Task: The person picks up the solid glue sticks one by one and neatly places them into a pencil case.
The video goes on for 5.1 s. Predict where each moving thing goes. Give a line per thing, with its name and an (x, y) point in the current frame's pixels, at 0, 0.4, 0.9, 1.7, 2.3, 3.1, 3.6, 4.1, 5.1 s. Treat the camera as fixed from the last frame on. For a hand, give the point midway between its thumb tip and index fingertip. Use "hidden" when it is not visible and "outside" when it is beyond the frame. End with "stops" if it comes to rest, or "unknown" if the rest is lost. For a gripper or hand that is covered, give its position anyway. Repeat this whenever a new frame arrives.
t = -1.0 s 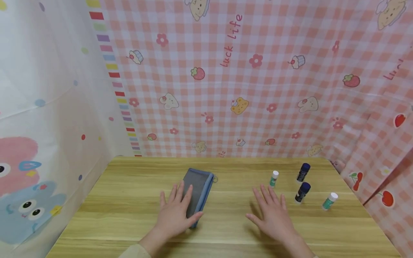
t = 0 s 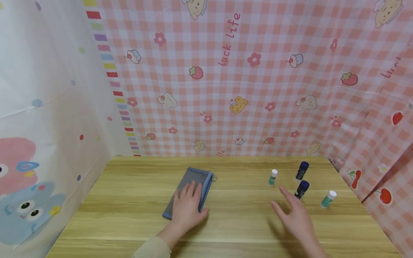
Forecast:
navy blue glue stick: (301, 191) (301, 191) (301, 191) (301, 191) (301, 191) (301, 191) (301, 191) (297, 195) (270, 196)
right hand: (272, 190) (283, 193) (293, 192) (302, 190) (301, 187) (296, 185) (296, 185) (294, 186) (268, 188)

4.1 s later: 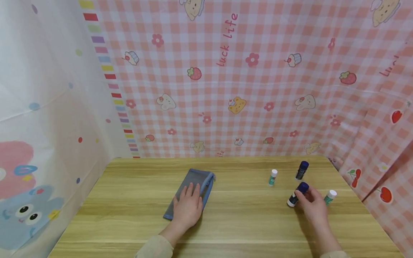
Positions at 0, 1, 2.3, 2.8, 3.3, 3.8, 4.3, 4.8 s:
navy blue glue stick: (297, 195) (270, 197) (237, 197) (225, 198) (217, 197) (214, 196) (211, 196) (209, 196)
right hand: (294, 186) (268, 188) (235, 187) (224, 187) (217, 187) (213, 186) (210, 186) (209, 187)

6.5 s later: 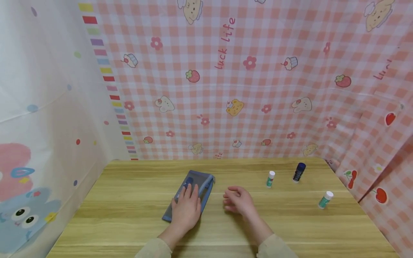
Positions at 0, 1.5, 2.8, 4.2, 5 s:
right hand: (226, 187) (272, 189) (293, 179) (297, 168) (296, 169)

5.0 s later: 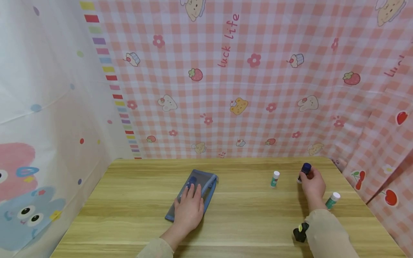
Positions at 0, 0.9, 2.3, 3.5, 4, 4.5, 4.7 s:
navy blue glue stick: (304, 173) (298, 179) (290, 183) (262, 188) (250, 192) (238, 194) (234, 195)
right hand: (301, 169) (295, 175) (286, 177) (258, 183) (247, 186) (236, 188) (232, 188)

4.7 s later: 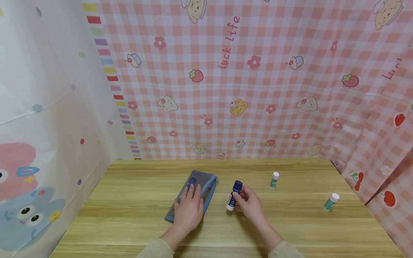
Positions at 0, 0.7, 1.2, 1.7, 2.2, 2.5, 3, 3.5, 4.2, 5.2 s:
navy blue glue stick: (234, 196) (222, 199) (216, 199) (211, 198) (208, 198) (208, 199) (194, 192) hidden hidden hidden
right hand: (232, 189) (221, 190) (215, 191) (210, 190) (208, 191) (208, 191) (209, 192) (216, 191) (230, 187) (263, 183)

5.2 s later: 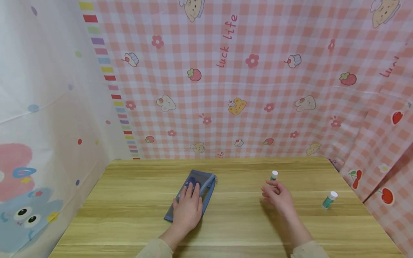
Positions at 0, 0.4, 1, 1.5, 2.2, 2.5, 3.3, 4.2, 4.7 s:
green glue stick with white cap: (273, 179) (273, 179) (273, 179) (273, 179) (273, 179) (273, 179) (271, 181) (257, 186) (248, 187)
right hand: (262, 182) (271, 179) (278, 176) (277, 173) (272, 172) (270, 173) (268, 174) (256, 177) (248, 178)

